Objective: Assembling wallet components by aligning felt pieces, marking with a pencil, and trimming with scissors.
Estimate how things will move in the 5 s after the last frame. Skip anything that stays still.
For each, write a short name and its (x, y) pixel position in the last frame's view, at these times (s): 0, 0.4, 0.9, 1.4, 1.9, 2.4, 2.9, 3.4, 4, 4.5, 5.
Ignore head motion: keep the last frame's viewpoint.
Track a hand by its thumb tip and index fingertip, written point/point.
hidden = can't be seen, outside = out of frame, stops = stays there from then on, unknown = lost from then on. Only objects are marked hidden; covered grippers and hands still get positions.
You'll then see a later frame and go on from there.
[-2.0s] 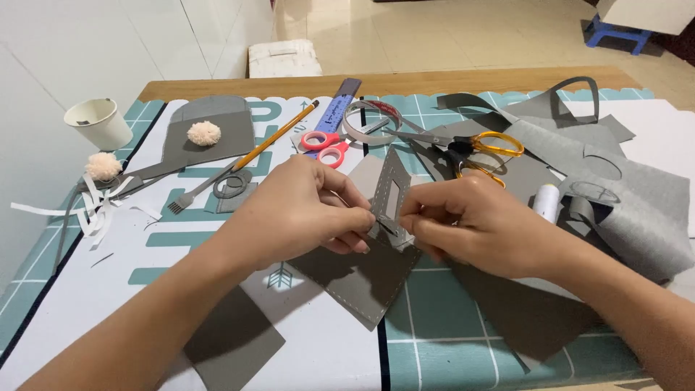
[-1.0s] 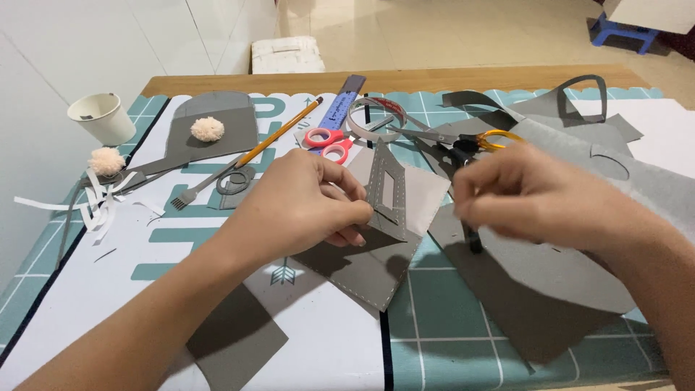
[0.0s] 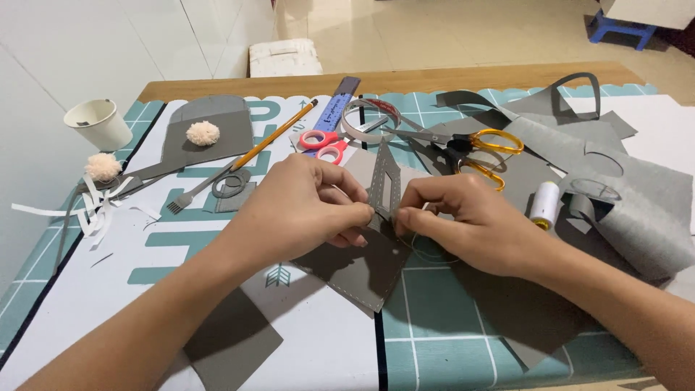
gray stitched felt wallet: (371, 237) (370, 236) (376, 226) (380, 225) (380, 226) (381, 224) (387, 220) (371, 234) (370, 237) stops
sewing needle with white thread: (393, 217) (387, 215) (382, 211) (380, 214) (381, 214) (398, 190) (407, 179) (407, 197) (413, 199) (414, 189) (413, 188)
left hand: (359, 218)/(363, 220) (360, 216)/(362, 219) (352, 216)/(362, 225) (364, 219)/(367, 226) (372, 216)/(369, 224) (379, 207)/(387, 194) (365, 206)/(367, 174) (400, 214)/(416, 193) (387, 207)/(388, 208) (389, 199)/(384, 203) (385, 196)/(381, 204)
right hand: (400, 212)/(403, 238) (397, 211)/(394, 236) (391, 216)/(400, 233) (391, 217)/(399, 230) (391, 215)/(397, 230) (407, 188)/(413, 212) (413, 178)/(416, 195) (413, 192)/(418, 214) (414, 199)/(402, 212) (414, 192)/(406, 201) (415, 189)/(410, 204)

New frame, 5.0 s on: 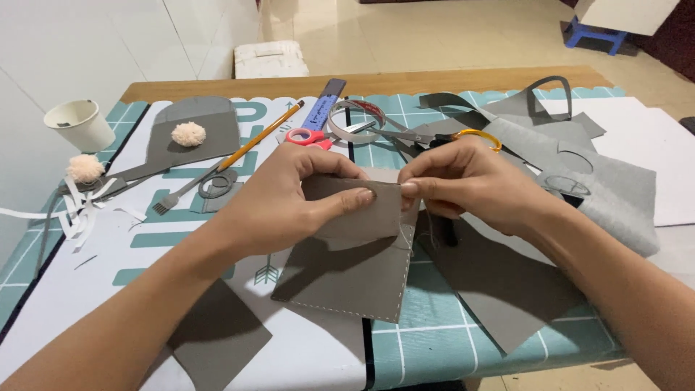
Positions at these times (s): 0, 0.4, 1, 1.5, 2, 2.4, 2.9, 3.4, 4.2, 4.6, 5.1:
gray stitched felt wallet: (356, 237) (364, 237) (341, 231) (340, 233) (339, 236) (337, 238) (337, 237) (341, 237) (339, 237) (345, 233) (365, 191)
sewing needle with white thread: (400, 186) (399, 181) (381, 193) (365, 204) (477, 104) (573, 19) (611, 20) (418, 148) (378, 205) (379, 202) (385, 184)
left hand: (373, 194)/(369, 201) (377, 192)/(379, 199) (366, 192)/(359, 202) (359, 202)/(364, 207) (347, 205)/(349, 214) (351, 206)/(350, 211) (355, 207)/(350, 210) (355, 202)/(356, 210) (354, 201)/(357, 208) (354, 200)/(357, 203) (371, 195)/(368, 192)
right hand: (401, 187)/(397, 202) (400, 190)/(379, 193) (467, 95)/(469, 71) (377, 202)/(370, 199) (453, 148)/(459, 165) (579, 17)/(587, 31) (610, 23)/(604, 33) (416, 153)/(414, 168) (386, 206)/(391, 225) (384, 207)/(389, 222) (393, 192)/(394, 200)

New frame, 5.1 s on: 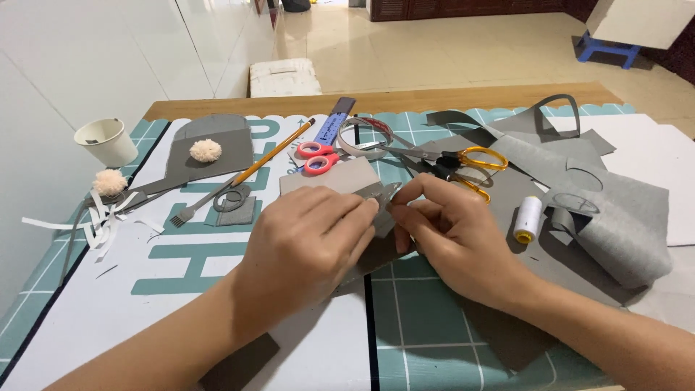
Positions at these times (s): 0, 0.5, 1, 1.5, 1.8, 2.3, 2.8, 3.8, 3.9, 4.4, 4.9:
gray stitched felt wallet: (369, 209) (372, 200) (345, 241) (340, 252) (335, 262) (340, 232) (338, 234) (334, 218) (336, 214) (338, 218) (332, 218)
sewing needle with white thread: (389, 202) (392, 203) (393, 196) (404, 201) (411, 205) (422, 210) (394, 217) (520, 84) (536, 68) (618, 57) (416, 181)
left hand: (374, 214)/(371, 210) (384, 222)/(385, 208) (370, 195)/(385, 190) (374, 209)/(375, 204) (377, 225)/(369, 228) (339, 154)/(329, 194) (363, 220)/(346, 163) (359, 229)/(322, 185) (357, 229)/(325, 184) (359, 234)/(327, 190) (357, 247)/(339, 192)
right hand: (397, 209)/(398, 218) (394, 204)/(392, 214) (396, 198)/(388, 205) (403, 202)/(395, 209) (395, 216)/(386, 220) (410, 178)/(407, 182) (387, 217)/(375, 212) (456, 131)/(463, 129) (539, 71)/(550, 78) (606, 71)/(623, 84) (422, 184)/(416, 189)

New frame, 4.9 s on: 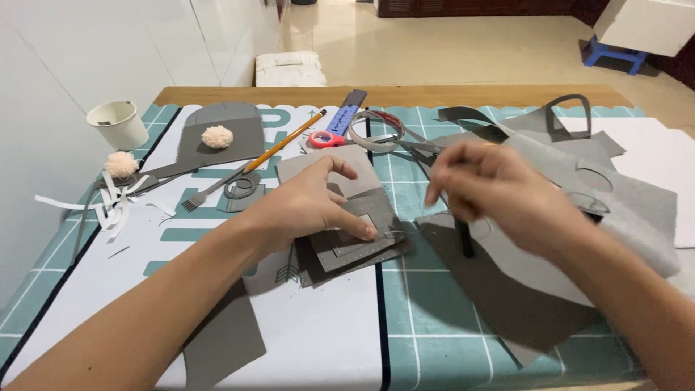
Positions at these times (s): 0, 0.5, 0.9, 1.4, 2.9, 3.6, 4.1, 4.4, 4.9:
sewing needle with white thread: (434, 174) (390, 232) (392, 227) (393, 223) (409, 190) (388, 220) (387, 175) (447, 121) (478, 118)
left hand: (375, 236)/(355, 181) (378, 228)/(356, 185) (378, 219)/(356, 182) (379, 217)/(357, 181) (377, 220)/(357, 172) (377, 232)/(358, 179) stops
right hand: (440, 176)/(433, 181) (397, 238)/(409, 249) (397, 238)/(410, 251) (399, 233)/(413, 249) (411, 190)/(411, 188) (399, 220)/(395, 219) (402, 166)/(402, 174) (450, 130)/(452, 126) (485, 117)/(479, 126)

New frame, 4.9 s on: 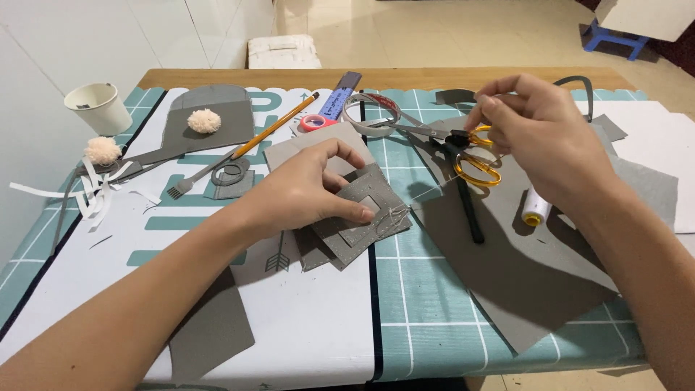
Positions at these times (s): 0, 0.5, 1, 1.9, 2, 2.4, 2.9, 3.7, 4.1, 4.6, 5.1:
gray stitched felt wallet: (345, 193) (345, 196) (368, 227) (370, 229) (369, 229) (369, 229) (366, 231) (337, 195) (337, 195) (344, 208) (348, 224)
sewing needle with white thread: (476, 98) (400, 197) (402, 174) (399, 177) (398, 176) (398, 177) (397, 178) (400, 179) (398, 176) (387, 215) (379, 209)
left hand: (373, 215)/(360, 174) (371, 215)/(361, 175) (398, 202)/(394, 204) (398, 205)/(393, 205) (395, 203)/(382, 206) (395, 203)/(382, 211) (396, 206)/(385, 212) (206, 126)/(164, 158) (181, 105)/(177, 107) (358, 193)/(355, 196) (376, 211)/(376, 208)
right hand: (483, 96)/(477, 107) (412, 191)/(410, 202) (412, 172)/(413, 194) (409, 173)/(412, 194) (419, 174)/(402, 181) (418, 175)/(402, 183) (416, 175)/(402, 184) (407, 174)/(412, 194) (404, 171)/(429, 198) (392, 211)/(426, 226) (396, 202)/(394, 214)

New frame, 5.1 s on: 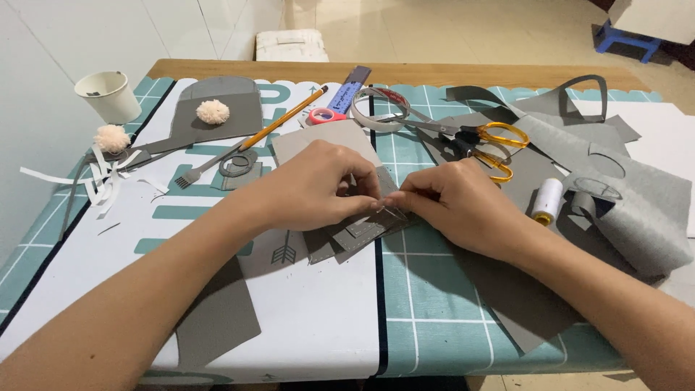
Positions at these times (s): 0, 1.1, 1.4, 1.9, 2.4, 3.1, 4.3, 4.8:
gray stitched felt wallet: (352, 217) (356, 195) (357, 198) (357, 201) (358, 199) (332, 175) (337, 209) (340, 205)
sewing needle with white thread: (383, 203) (500, 72) (555, 54) (583, 69) (605, 72) (680, 7) hidden hidden
left hand: (381, 204)/(380, 202) (386, 216)/(412, 152) (386, 221)/(409, 164) (384, 224)/(409, 168) (386, 223)/(410, 188) (387, 200)/(401, 204) (386, 192)/(408, 207) (388, 199)/(403, 187)
right hand: (401, 196)/(398, 208) (501, 81)/(493, 90) (551, 48)/(545, 74) (581, 64)/(580, 77) (598, 72)/(599, 81) (678, 9)/(668, 26) outside unknown

